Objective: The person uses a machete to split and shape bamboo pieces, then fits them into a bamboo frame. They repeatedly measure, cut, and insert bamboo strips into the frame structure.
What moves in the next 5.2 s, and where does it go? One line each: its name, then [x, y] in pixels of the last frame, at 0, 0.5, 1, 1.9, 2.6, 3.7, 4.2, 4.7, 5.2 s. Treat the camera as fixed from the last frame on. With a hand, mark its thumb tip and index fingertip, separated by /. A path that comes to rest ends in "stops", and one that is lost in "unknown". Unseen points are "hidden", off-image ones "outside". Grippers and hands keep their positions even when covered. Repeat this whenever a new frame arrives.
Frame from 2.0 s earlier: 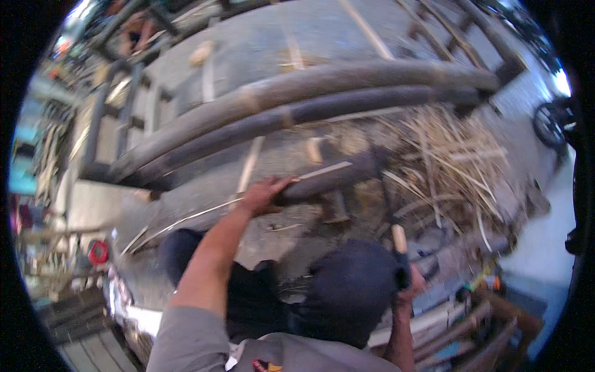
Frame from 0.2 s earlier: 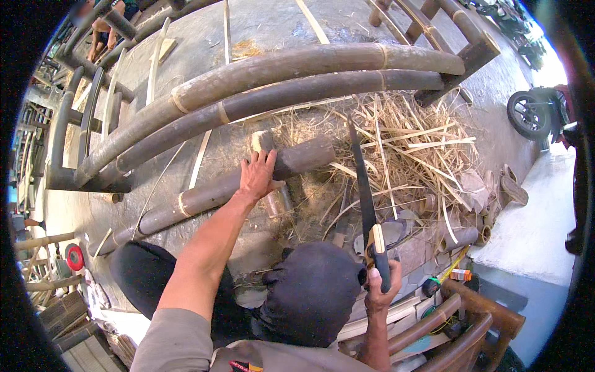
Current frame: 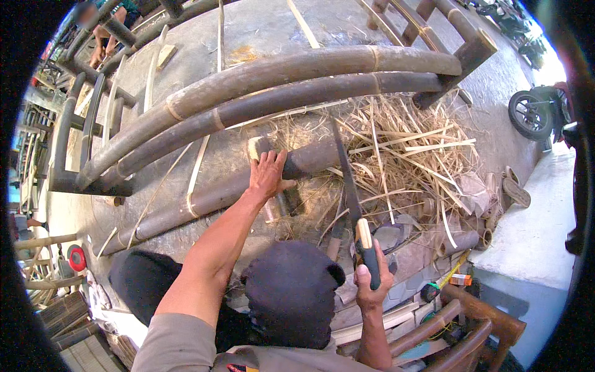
hand saw with black and tan handle: [353, 197] [321, 196] [304, 157] [299, 151] [312, 183] [298, 150] [304, 165] [308, 179] [300, 151]
left hand: [291, 185]/[283, 151] [297, 160]/[285, 159] [299, 164]/[282, 157] [299, 185]/[283, 160] stops
right hand: [361, 268]/[378, 244] [338, 262]/[350, 236] [318, 215]/[331, 189] [313, 209]/[324, 186] [325, 243]/[339, 216] [311, 204]/[321, 184] [315, 225]/[327, 202] [317, 238]/[331, 212] [308, 194]/[321, 174]

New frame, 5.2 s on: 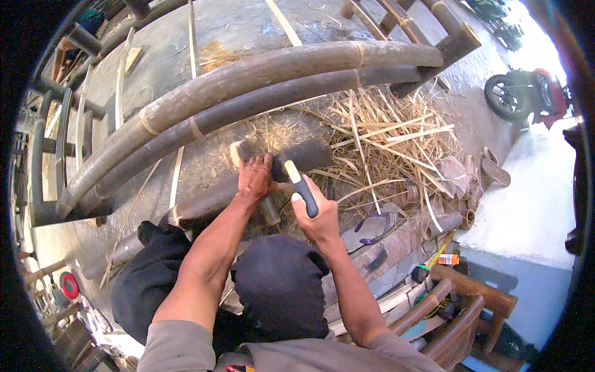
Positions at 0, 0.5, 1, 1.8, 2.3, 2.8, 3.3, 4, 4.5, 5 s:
hand saw with black and tan handle: [284, 153] [306, 198] [302, 193] [309, 207] [307, 204] [307, 204] [304, 202] [306, 203] [309, 207] [312, 214]
right hand: [296, 196]/[307, 174] [324, 256]/[335, 230] [319, 253]/[331, 226] [323, 265]/[335, 238] [322, 259]/[332, 234] [319, 258]/[330, 234] [310, 253]/[324, 226] [321, 254]/[330, 229] [324, 261]/[335, 235] [326, 261]/[335, 236]

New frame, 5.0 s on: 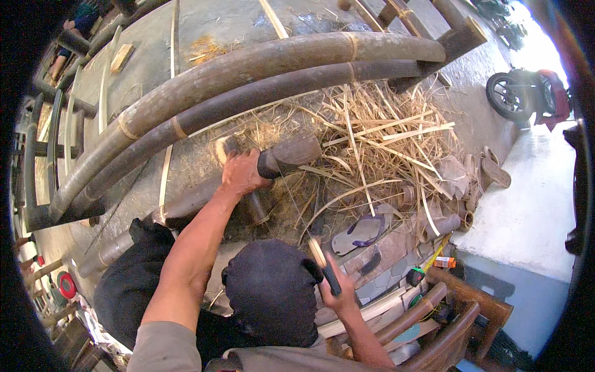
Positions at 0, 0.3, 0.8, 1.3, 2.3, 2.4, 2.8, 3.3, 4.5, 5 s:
hand saw with black and tan handle: [301, 218] [287, 186] [283, 179] [281, 177] [277, 168] [289, 198] [275, 164] [274, 164] [285, 189] [283, 187]
right hand: [315, 266]/[326, 241] [302, 242]/[312, 218] [299, 236]/[309, 212] [298, 234]/[308, 210] [291, 225]/[300, 204] [303, 253]/[313, 229] [288, 216]/[299, 194] [287, 220]/[297, 200] [297, 245]/[309, 223] [296, 242]/[307, 220]

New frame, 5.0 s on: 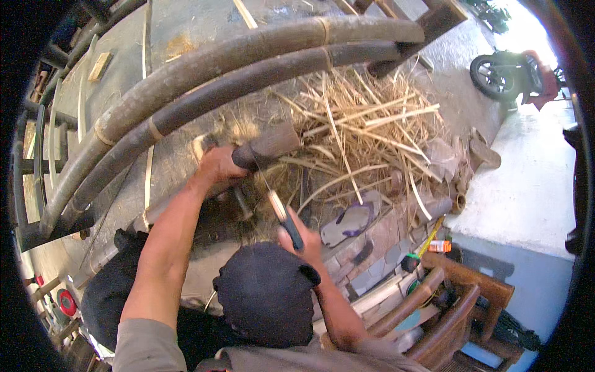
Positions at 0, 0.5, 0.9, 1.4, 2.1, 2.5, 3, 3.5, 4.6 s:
hand saw with black and tan handle: [265, 181] [264, 177] [259, 169] [264, 178] [264, 177] [284, 213] [304, 242] [279, 202] [351, 176]
left hand: [246, 176]/[236, 154] [246, 176]/[237, 152] [246, 175]/[236, 152] [247, 176]/[237, 152] [248, 177]/[237, 152] [249, 177]/[237, 151] [241, 183]/[229, 152] [240, 177]/[227, 145] [267, 165]/[266, 139]
right hand: [283, 237]/[292, 213] [281, 232]/[289, 209] [275, 226]/[286, 203] [282, 233]/[290, 210] [277, 226]/[286, 203] [303, 267]/[312, 244] [324, 286]/[330, 263] [298, 247]/[305, 227] [290, 242]/[308, 229]

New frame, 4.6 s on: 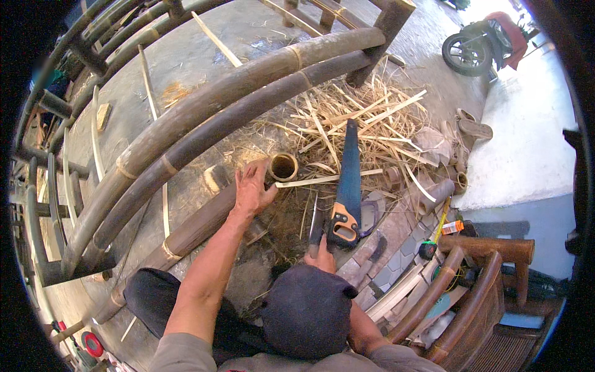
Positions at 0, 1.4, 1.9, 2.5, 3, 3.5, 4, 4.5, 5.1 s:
machete with wooden handle: [316, 224] [340, 202] [341, 189] [346, 215] [335, 165] [314, 182] [365, 175] hidden hidden
short bamboo piece: [283, 167] [303, 157] [303, 157] [303, 164] [313, 178] [328, 181] [328, 181] [325, 164] [320, 192]
split half of short bamboo: hidden [265, 162] [265, 162] [265, 162] [265, 162] [265, 162] [265, 162] [265, 162] [276, 150]
narrow split bamboo piece: hidden hidden hidden hidden hidden [293, 190] [293, 213] [300, 211] [267, 199]
left hand: [273, 185]/[268, 162] [279, 212]/[273, 192] [292, 190]/[286, 174] [290, 167]/[284, 161] [298, 190]/[290, 180] [296, 198]/[288, 187] [294, 223]/[285, 211] [296, 227]/[290, 209] [271, 221]/[262, 209]
right hand: [308, 255]/[323, 240] [330, 225]/[340, 221] [328, 224]/[344, 204] [331, 245]/[330, 246] [326, 211]/[336, 203] [312, 216]/[318, 213] [341, 194]/[349, 181] [326, 163]/[330, 163] [283, 151]/[286, 151]

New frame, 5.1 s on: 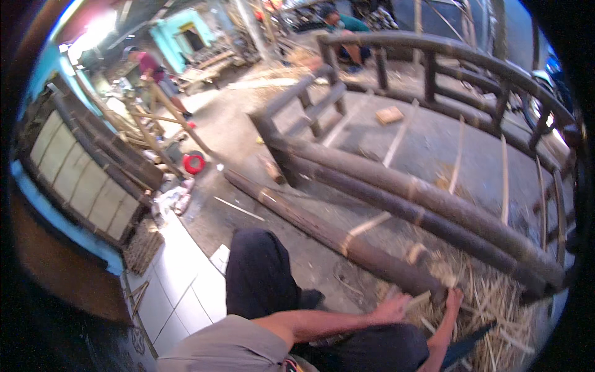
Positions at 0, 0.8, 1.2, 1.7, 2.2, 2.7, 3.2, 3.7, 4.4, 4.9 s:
hand saw with black and tan handle: [460, 348] [460, 348] [460, 348] [460, 348] [460, 348] [451, 352] [455, 358] outside outside outside
short bamboo piece: [438, 336] [407, 347] [428, 356] [469, 367] [514, 343] [514, 343] [514, 343] [514, 343] [514, 343] hidden
split half of short bamboo: [450, 284] [408, 344] [428, 354] [470, 365] [520, 351] [520, 351] [520, 351] [520, 351] [520, 351] hidden
narrow split bamboo piece: [417, 301] [420, 327] [421, 348] [472, 362] hidden hidden hidden hidden hidden hidden
left hand: [401, 313]/[407, 301] [410, 334]/[408, 331] [413, 327]/[418, 315] [410, 298]/[411, 292] [394, 177]/[396, 169] [361, 211]/[367, 204] [357, 219]/[363, 210] [335, 188]/[336, 182] [314, 239]/[313, 229] [303, 249]/[302, 238]
right hand: [450, 289]/[450, 291] [408, 348]/[409, 340] [435, 354]/[433, 343] outside/[470, 366] [420, 367]/[426, 371] [409, 351]/[416, 362] [410, 365]/[408, 370] outside outside outside

